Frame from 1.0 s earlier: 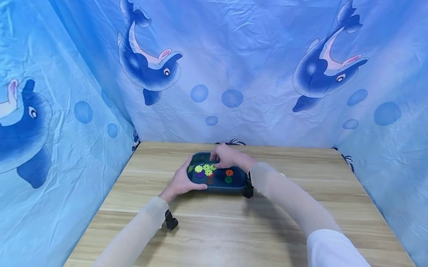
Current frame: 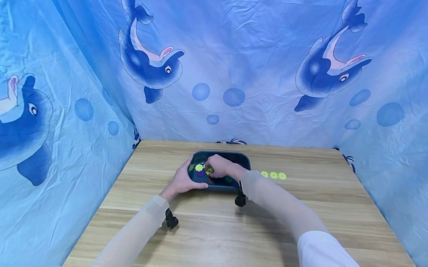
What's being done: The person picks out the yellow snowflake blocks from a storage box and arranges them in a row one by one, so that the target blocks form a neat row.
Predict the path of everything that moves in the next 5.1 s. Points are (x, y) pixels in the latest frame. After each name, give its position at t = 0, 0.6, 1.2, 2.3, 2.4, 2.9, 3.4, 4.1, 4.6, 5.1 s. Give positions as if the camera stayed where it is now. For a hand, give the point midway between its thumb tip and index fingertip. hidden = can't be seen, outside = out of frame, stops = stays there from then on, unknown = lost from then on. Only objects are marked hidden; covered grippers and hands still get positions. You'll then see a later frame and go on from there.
yellow snowflake block: (210, 171) (210, 169) (226, 159) (242, 155) (243, 155) (250, 153) (261, 153) (273, 158) (284, 161) (291, 168)
right hand: (203, 175) (203, 173) (219, 162) (235, 156) (237, 156) (244, 155) (254, 156) (266, 160) (278, 163) (287, 170)

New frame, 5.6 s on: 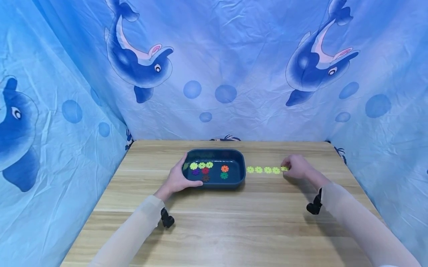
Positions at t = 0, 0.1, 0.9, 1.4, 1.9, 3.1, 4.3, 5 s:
right hand: (281, 171) (281, 170) (271, 155) (246, 148) (230, 146) (208, 158) (204, 171) (211, 167)

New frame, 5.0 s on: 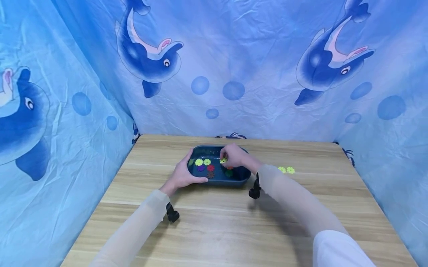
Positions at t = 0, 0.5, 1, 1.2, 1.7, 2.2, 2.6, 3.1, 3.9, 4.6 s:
yellow snowflake block: (223, 160) (237, 154) (250, 152) (255, 152) (269, 154) (281, 160) (289, 163) (294, 166) (299, 169) (299, 170)
right hand: (217, 164) (232, 157) (245, 154) (251, 154) (265, 157) (277, 163) (285, 166) (291, 169) (294, 172) (296, 172)

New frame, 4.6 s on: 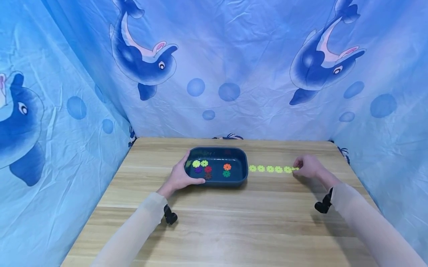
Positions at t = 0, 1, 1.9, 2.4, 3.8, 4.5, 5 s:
right hand: (292, 171) (274, 157) (248, 147) (233, 145) (201, 158) (196, 165) (196, 167)

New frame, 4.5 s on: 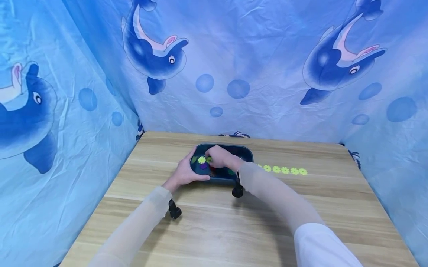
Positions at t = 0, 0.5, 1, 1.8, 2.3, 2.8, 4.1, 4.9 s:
yellow snowflake block: (209, 159) (209, 160) (211, 156) (238, 144) (255, 140) (269, 142) (300, 156) (310, 164)
right hand: (202, 162) (202, 164) (204, 158) (231, 146) (250, 143) (263, 144) (295, 157) (307, 167)

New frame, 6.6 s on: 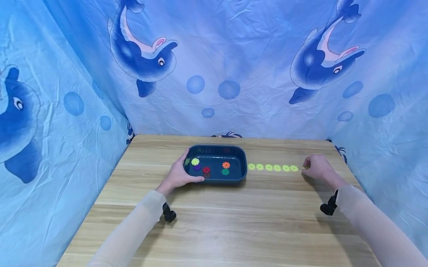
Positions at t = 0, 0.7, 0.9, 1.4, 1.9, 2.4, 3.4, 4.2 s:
right hand: (303, 171) (291, 157) (285, 154) (273, 150) (260, 146) (251, 145) (223, 148) (196, 155)

